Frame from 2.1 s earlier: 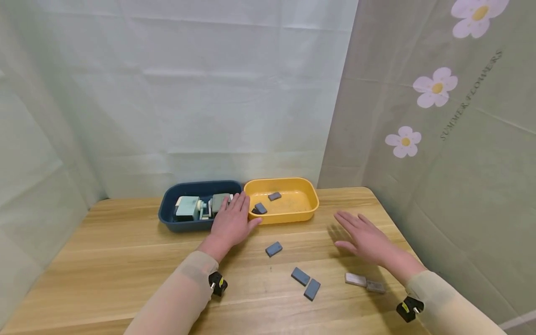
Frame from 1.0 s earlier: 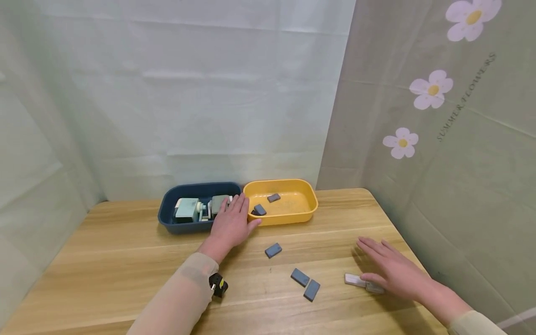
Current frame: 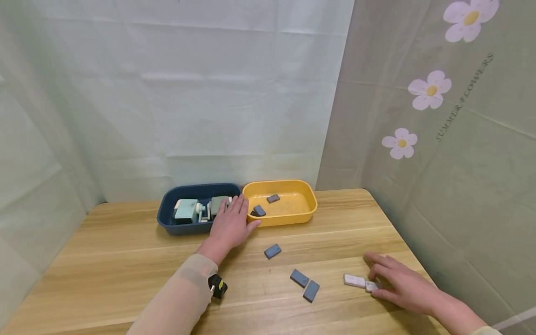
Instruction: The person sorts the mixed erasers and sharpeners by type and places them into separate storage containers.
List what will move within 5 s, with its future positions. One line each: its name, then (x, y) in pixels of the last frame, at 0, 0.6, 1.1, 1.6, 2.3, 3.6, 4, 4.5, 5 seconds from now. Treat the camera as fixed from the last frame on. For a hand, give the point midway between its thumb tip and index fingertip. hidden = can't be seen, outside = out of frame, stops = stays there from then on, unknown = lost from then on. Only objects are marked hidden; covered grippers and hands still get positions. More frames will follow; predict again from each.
small white eraser: (372, 287) (363, 278) (349, 271) (344, 268) (344, 258) (322, 213) (313, 206) (305, 203) (298, 200)
small white eraser: (354, 280) (345, 275) (330, 269) (327, 267) stops
right hand: (363, 291) (351, 285) (338, 275) (336, 271) (339, 264) (318, 217) (308, 210) (300, 206) (294, 203)

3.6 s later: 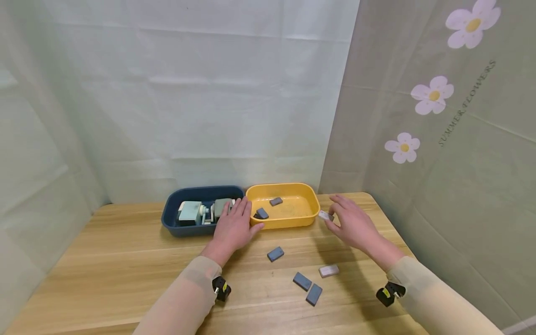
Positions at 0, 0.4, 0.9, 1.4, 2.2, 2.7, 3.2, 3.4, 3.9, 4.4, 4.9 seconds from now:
small white eraser: (325, 216) (316, 209) (308, 206) (301, 202) (299, 203) (300, 213) stops
right hand: (321, 220) (311, 213) (303, 209) (297, 206) (293, 206) (294, 201) (298, 203) (300, 205) (305, 215) (311, 224) (316, 240)

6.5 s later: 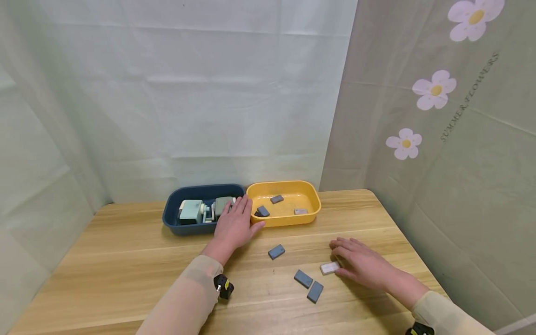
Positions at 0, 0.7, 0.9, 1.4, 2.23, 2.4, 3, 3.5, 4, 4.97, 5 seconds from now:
small white eraser: (330, 268) (330, 268) (330, 268) (328, 264) (322, 244) (320, 238) (315, 219) (312, 210) (308, 201) (303, 196) (303, 196)
right hand: (326, 265) (326, 269) (326, 269) (325, 267) (318, 246) (317, 240) (313, 223) (308, 212) (305, 204) (300, 199) (300, 199)

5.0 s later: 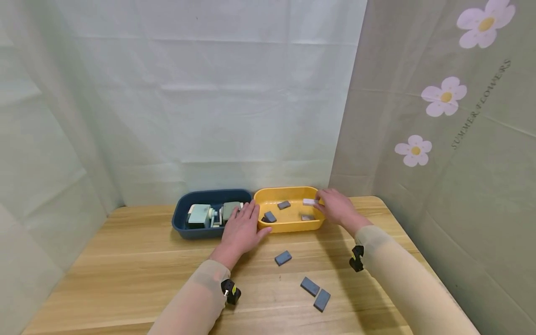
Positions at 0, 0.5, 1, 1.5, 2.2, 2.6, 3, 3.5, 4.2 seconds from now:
right hand: (307, 204) (305, 203) (304, 203) (305, 201) (308, 216) (312, 228) (313, 238) (315, 256) (317, 281)

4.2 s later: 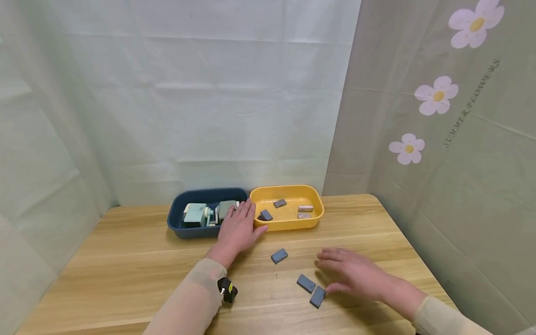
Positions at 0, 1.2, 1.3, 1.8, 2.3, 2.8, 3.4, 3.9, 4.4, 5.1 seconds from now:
blue-gray eraser: (317, 297) (318, 297) (318, 297) (319, 297) (319, 287) (318, 262) (310, 237) (301, 223) (297, 214) (294, 207)
right hand: (312, 278) (311, 295) (312, 296) (313, 296) (315, 285) (314, 262) (307, 240) (298, 227) (293, 218) (291, 211)

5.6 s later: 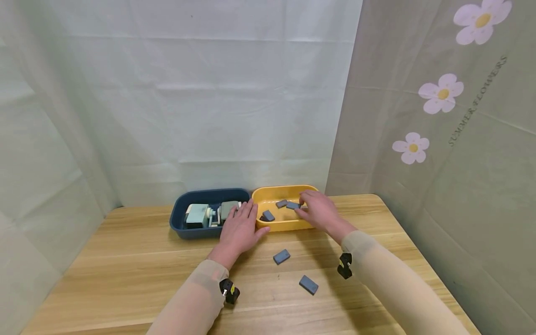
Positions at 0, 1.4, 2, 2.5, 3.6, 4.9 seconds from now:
blue-gray eraser: (293, 206) (290, 217) stops
right hand: (289, 209) (283, 208) (286, 216) (289, 225) (297, 254) (298, 279)

